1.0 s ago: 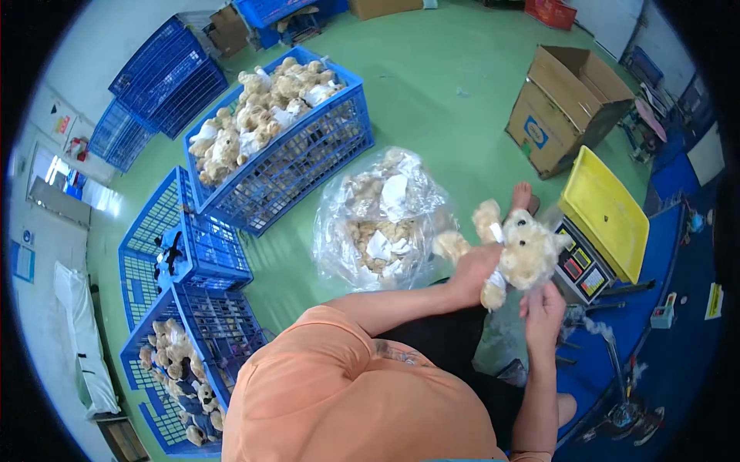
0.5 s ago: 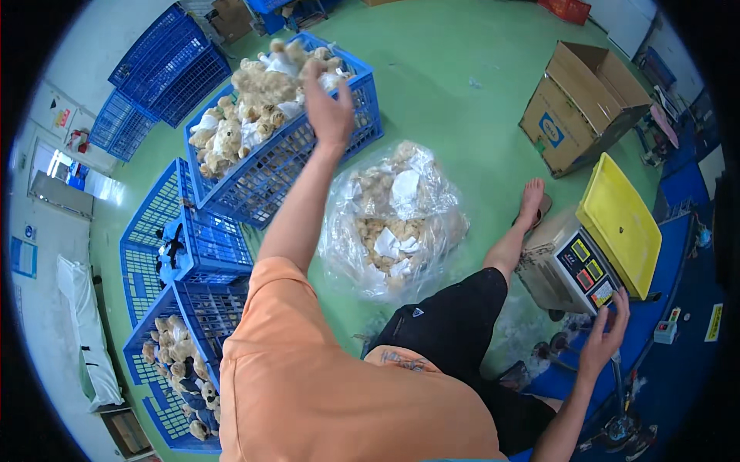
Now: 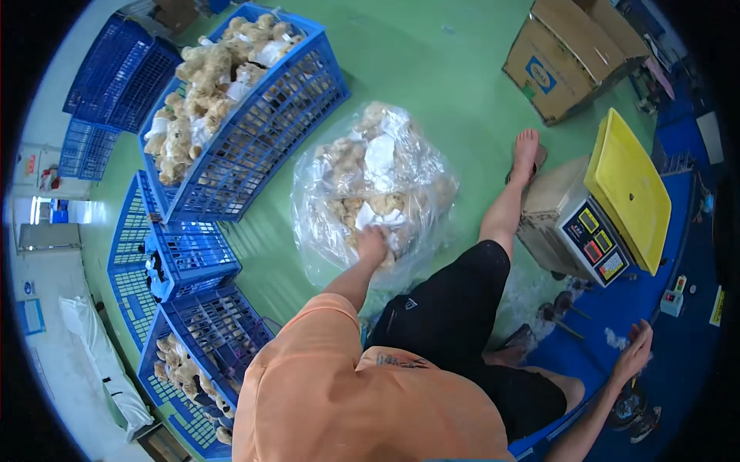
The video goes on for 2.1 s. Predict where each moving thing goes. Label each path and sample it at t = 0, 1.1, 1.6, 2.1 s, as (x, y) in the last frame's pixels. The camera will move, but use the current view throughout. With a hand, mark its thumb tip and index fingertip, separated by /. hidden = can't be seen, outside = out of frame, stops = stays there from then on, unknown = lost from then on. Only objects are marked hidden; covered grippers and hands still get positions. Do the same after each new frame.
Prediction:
unstuffed cream teddy bear skin in white shirt: (377, 219) (503, 236) (582, 348) (600, 356)
left hand: (382, 234)/(375, 231) (454, 224)/(458, 221) (562, 331)/(570, 323) (595, 316)/(594, 305)
right hand: (645, 328)/(642, 319) (615, 315)/(613, 301) (572, 327)/(570, 309) (576, 331)/(587, 326)

